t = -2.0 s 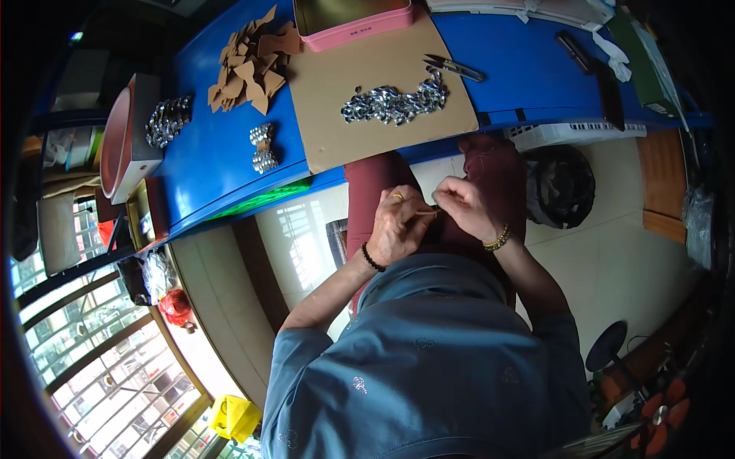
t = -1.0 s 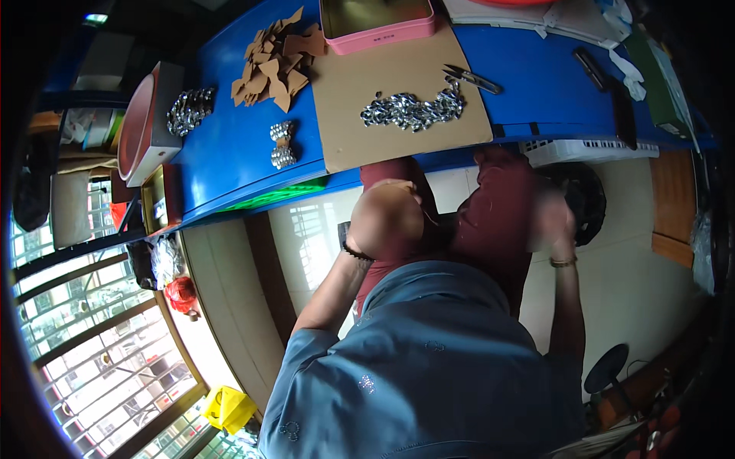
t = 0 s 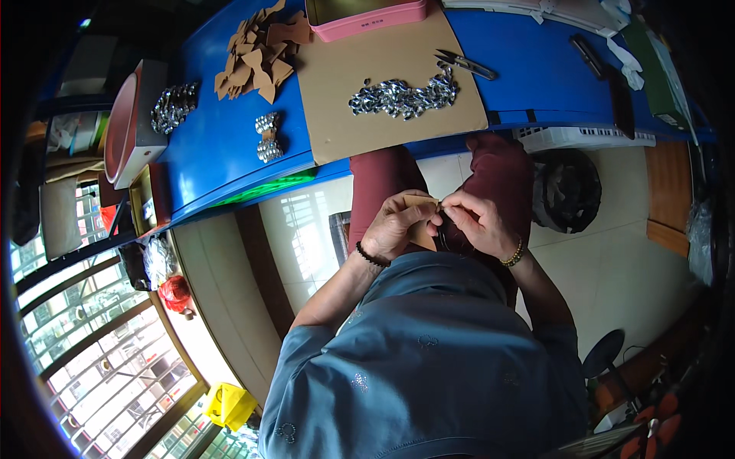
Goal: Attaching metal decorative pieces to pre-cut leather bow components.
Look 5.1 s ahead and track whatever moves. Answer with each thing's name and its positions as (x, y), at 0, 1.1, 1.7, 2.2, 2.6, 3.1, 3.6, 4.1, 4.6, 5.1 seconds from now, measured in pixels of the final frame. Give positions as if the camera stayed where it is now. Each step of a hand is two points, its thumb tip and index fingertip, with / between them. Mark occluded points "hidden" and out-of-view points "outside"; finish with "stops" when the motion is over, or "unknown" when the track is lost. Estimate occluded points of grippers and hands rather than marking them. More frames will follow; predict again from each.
tan leather bow piece: (419, 223) (309, 188) (238, 237) (244, 251) (246, 261) (247, 263) (249, 261) (252, 257) (256, 254) (270, 242)
needle with thread: (440, 204) hidden (607, 202) (610, 219) (611, 228) (626, 231) (613, 223) (614, 232) (612, 238) (604, 250)
left hand: (429, 211)/(436, 205) (323, 182)/(324, 174) (226, 224)/(224, 220) (226, 229)/(226, 225) (230, 234)/(228, 231) (235, 238)/(233, 235) (237, 236)/(236, 234) unknown
right hand: (451, 209)/(448, 210) (554, 167)/(551, 165) (617, 209)/(614, 207) (624, 213)/(620, 212) (626, 224)/(624, 224) (627, 232)/(626, 229) (627, 229)/(624, 220) (624, 234)/(619, 228) (616, 241)/(614, 234) (618, 264)/(618, 258)

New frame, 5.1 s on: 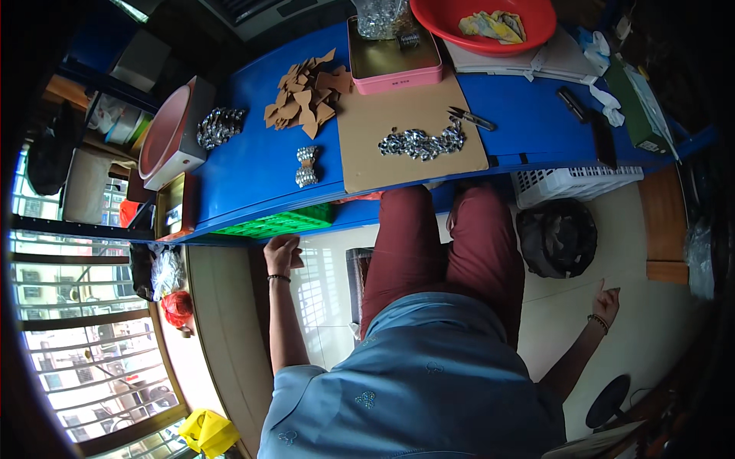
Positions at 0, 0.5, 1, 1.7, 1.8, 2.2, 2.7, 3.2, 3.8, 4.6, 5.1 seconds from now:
tan leather bow piece: (295, 258) (411, 227) (400, 216) stops
needle with thread: (602, 283) (605, 304) (464, 200) (441, 181) (441, 181) (441, 182) (444, 188) (446, 182) (437, 173) stops
left hand: (296, 239)/(294, 237) (412, 217)/(416, 203) (422, 166)/(424, 161) (432, 182)/(434, 178) (431, 183)/(434, 177) (432, 184)/(434, 180) (445, 196)/(446, 194) (413, 162)/(414, 158) (428, 172)/(431, 169) (431, 177)/(434, 171) (437, 190)/(442, 186)
right hand: (617, 293)/(616, 288) (608, 304)/(607, 301) (469, 199)/(472, 204) (449, 188)/(445, 180) (449, 189)/(446, 181) (449, 189)/(447, 183) (445, 191)/(450, 191) (451, 182)/(451, 182) (443, 179)/(440, 173) (447, 180)/(445, 176) (447, 170)/(449, 167)

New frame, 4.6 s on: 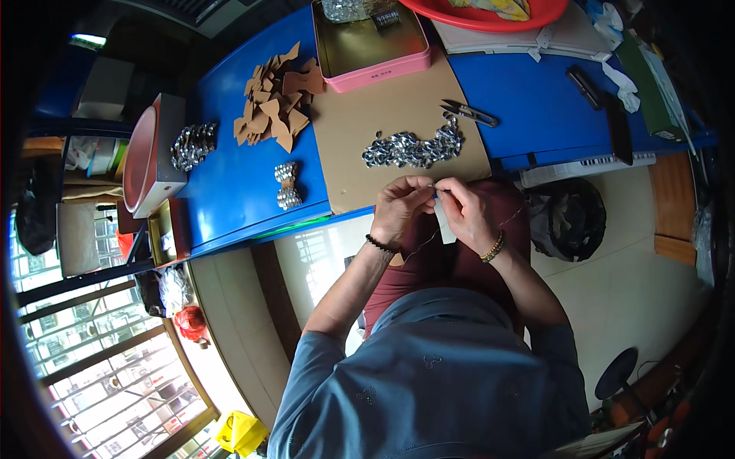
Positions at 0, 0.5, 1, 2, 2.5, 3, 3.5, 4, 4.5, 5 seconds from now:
needle with thread: (435, 187) (438, 186) (437, 183) (427, 182) (428, 183) (434, 184) (443, 172) (431, 172) stops
left hand: (426, 188)/(428, 181) (434, 201)/(438, 196) (397, 164)/(396, 160) (416, 179)/(422, 180) (415, 178)/(424, 183) (433, 193)/(434, 187) (412, 166)/(413, 159) (418, 167)/(417, 161) (416, 165)/(414, 161) (421, 173)/(420, 171)
right hand: (444, 192)/(442, 188) (443, 183)/(446, 180) (441, 184)/(439, 189) (438, 190)/(433, 183) (438, 190)/(436, 185) (438, 181)/(442, 179) (445, 178)/(445, 183) (440, 180)/(437, 174) stops

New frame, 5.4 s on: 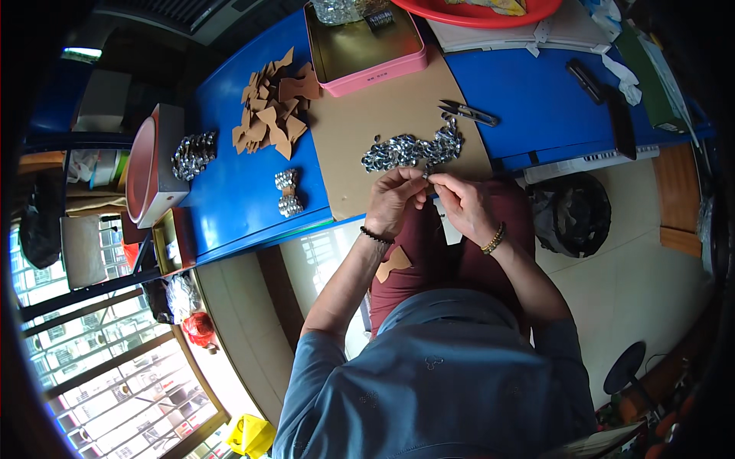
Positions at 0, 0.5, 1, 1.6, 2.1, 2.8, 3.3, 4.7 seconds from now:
needle with thread: (428, 177) (439, 177) (440, 178) (434, 176) (434, 177) (441, 179) (450, 168) (439, 174)
left hand: (421, 179)/(422, 176) (433, 193)/(433, 190) (423, 171)/(421, 168) (424, 175)/(428, 177) (421, 172)/(428, 179) (439, 191)/(441, 184) (430, 173)/(430, 167) (431, 179)/(434, 174)
right hand: (440, 185)/(435, 178) (439, 181)/(443, 178) (443, 184)/(442, 184) (443, 186)/(438, 179) (443, 187)/(439, 181) (442, 180)/(446, 177) (452, 174)/(450, 179) (443, 183)/(440, 179)

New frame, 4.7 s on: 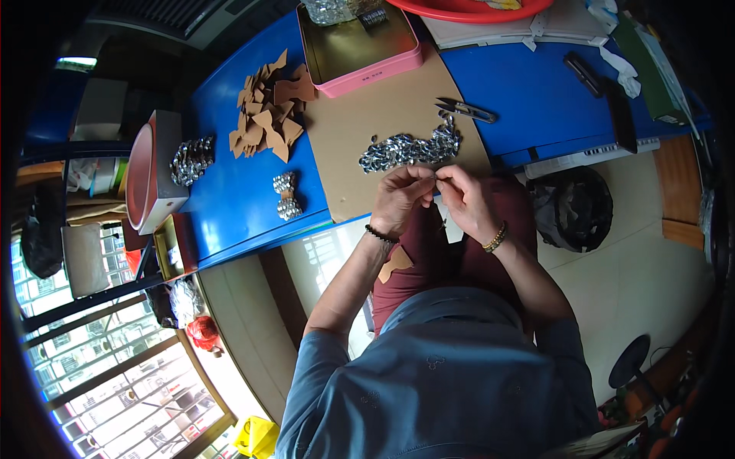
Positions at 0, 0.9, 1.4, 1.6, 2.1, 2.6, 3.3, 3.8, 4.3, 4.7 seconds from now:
tan leather bow piece: (395, 264) (395, 264) (395, 264) (395, 264) (395, 264) (395, 264) (395, 264) (389, 267) (364, 287) (254, 303)
needle with thread: (436, 173) (453, 161) (446, 166) (438, 175) (434, 175) (431, 175) (435, 186) (408, 260) (399, 267) (571, 240)
left hand: (428, 179)/(431, 174) (421, 162)/(420, 161) (425, 168)/(422, 164) (423, 170)/(423, 166) (424, 175)/(425, 168) (423, 177)/(421, 171) (435, 204)/(436, 197) (394, 286)/(396, 279) (381, 270)/(389, 261) (265, 278)/(266, 266)
right hand: (441, 182)/(438, 179) (455, 167)/(453, 171) (450, 170)/(447, 172) (442, 180)/(439, 181) (444, 182)/(438, 178) (444, 184)/(436, 177) (441, 187)/(441, 187) (410, 257)/(415, 253) (401, 272)/(402, 269) (595, 234)/(590, 227)

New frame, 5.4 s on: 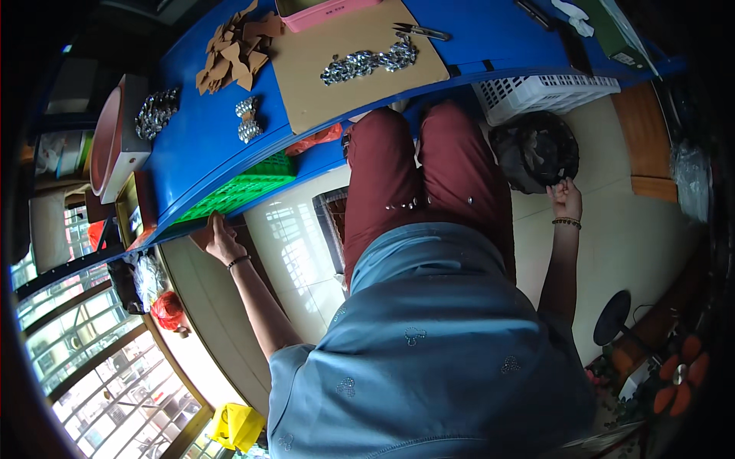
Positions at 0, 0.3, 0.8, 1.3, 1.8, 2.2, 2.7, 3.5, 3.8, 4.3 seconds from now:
tan leather bow piece: (209, 234) (320, 165) (386, 145) (385, 145) (405, 170) (411, 174) (413, 173) (396, 158) (396, 148) (392, 144)
needle with thread: (564, 181) (498, 158) (424, 154) (422, 153) (434, 152) (464, 132) (630, 272) (420, 166) (418, 166) (435, 152)
left hand: (214, 216)/(216, 214) (340, 168)/(350, 165) (412, 160)/(419, 159) (411, 161)/(416, 158) (414, 173)/(418, 161) (416, 178)/(419, 162) (415, 173)/(415, 167) (399, 169)/(403, 164) (405, 164)/(408, 159) (409, 166)/(414, 156)
right hand: (567, 177)/(566, 182) (500, 159)/(497, 157) (436, 161)/(433, 154) (435, 161)/(431, 154) (435, 157)/(436, 158) (477, 117)/(470, 119) (629, 257)/(627, 256) (422, 171)/(424, 162) (423, 159)/(429, 161) (436, 152)/(444, 161)

